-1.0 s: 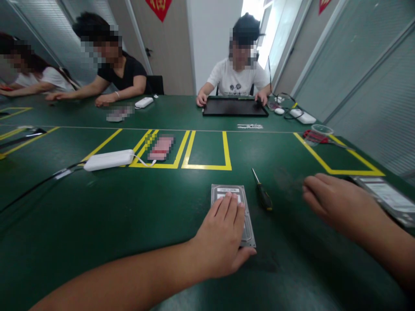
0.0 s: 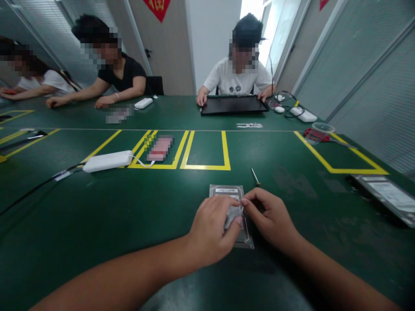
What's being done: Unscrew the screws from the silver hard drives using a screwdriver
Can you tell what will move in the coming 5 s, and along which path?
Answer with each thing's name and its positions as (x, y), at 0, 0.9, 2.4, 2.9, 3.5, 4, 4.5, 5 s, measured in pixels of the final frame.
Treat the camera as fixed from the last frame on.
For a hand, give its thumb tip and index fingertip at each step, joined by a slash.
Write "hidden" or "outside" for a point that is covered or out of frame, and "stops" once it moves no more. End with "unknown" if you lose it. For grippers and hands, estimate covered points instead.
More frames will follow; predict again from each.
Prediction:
left hand: (239, 219)/(240, 206) (237, 209)/(241, 209) (207, 201)/(207, 201) (207, 206)/(207, 204) (210, 211)/(212, 212) (209, 213)/(213, 214) (207, 213)/(212, 214) (208, 216)/(213, 214)
right hand: (243, 200)/(243, 206) (240, 202)/(241, 212) (238, 217)/(231, 215) stops

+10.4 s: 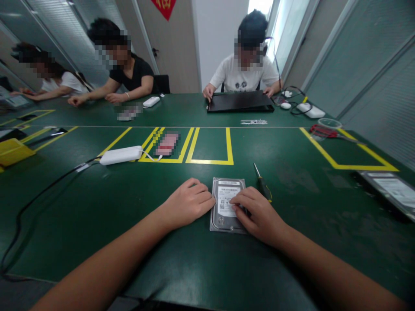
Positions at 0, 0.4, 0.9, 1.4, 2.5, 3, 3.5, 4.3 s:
black and yellow screwdriver: (263, 185) (263, 185) (263, 185) (263, 185) (262, 182) (261, 184) (260, 184) (269, 174)
left hand: (211, 202)/(214, 202) (212, 201)/(214, 202) (211, 202)/(212, 202) (211, 201)/(213, 203) (228, 240)/(239, 227) (244, 265)/(251, 226) (253, 243)/(255, 214) (257, 234)/(255, 207)
right hand: (236, 207)/(230, 205) (236, 208)/(230, 206) (236, 208)/(230, 206) (236, 207)/(230, 205) (260, 187)/(270, 188) (258, 191)/(270, 195) (261, 190)/(271, 194) (270, 176)/(280, 182)

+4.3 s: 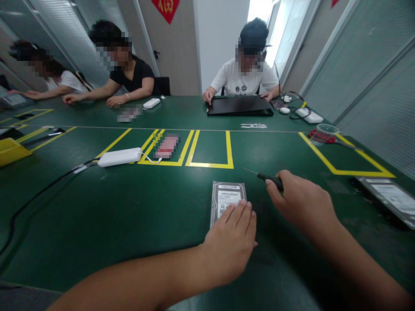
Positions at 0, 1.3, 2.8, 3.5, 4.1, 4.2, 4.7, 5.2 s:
black and yellow screwdriver: (270, 180) (260, 166) (227, 181) (223, 182) stops
left hand: (258, 241)/(256, 213) (256, 238)/(255, 212) (251, 242)/(257, 221) stops
right hand: (271, 182)/(281, 188) (257, 161)/(264, 166) (223, 179)/(236, 183) (220, 182)/(234, 187) (221, 182)/(233, 185) (221, 183)/(232, 184) stops

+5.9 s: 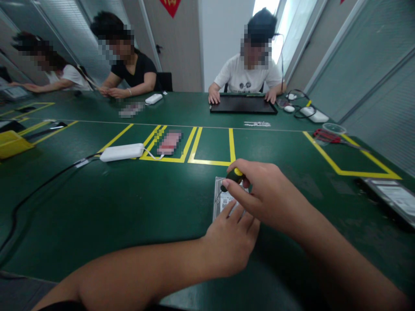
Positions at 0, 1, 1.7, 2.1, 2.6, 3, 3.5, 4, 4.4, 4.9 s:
black and yellow screwdriver: (230, 179) (229, 178) (227, 178) (227, 177) (225, 176) (225, 177) (224, 178) (223, 176) (240, 166) (252, 176)
right hand: (227, 182)/(233, 181) (227, 182)/(228, 172) (226, 175)/(222, 166) (228, 175)/(229, 166) (227, 172)/(226, 167) (227, 173)/(225, 168) (229, 173)/(222, 167) (221, 182)/(219, 164) (232, 171)/(234, 163) (250, 178)/(247, 176)

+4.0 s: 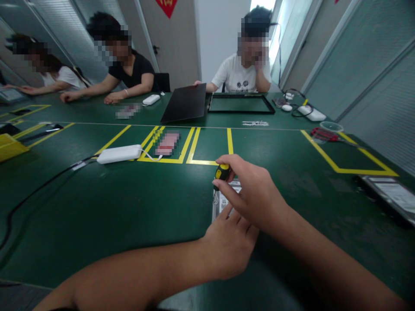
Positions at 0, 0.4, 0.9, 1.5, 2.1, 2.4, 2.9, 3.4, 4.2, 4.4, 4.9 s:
black and yellow screwdriver: (220, 176) (238, 165) (250, 175) (255, 185) (253, 180) stops
left hand: (254, 241)/(261, 219) (254, 242)/(259, 220) (251, 244)/(255, 224) (252, 243)/(256, 225) (213, 200)/(215, 199) (214, 201)/(217, 201) (215, 200)/(216, 202) (215, 200)/(216, 202) (212, 198)/(215, 200) stops
right hand: (218, 183)/(217, 165) (230, 171)/(232, 163) (248, 178)/(245, 176) (260, 197)/(252, 192) (253, 204)/(250, 200) stops

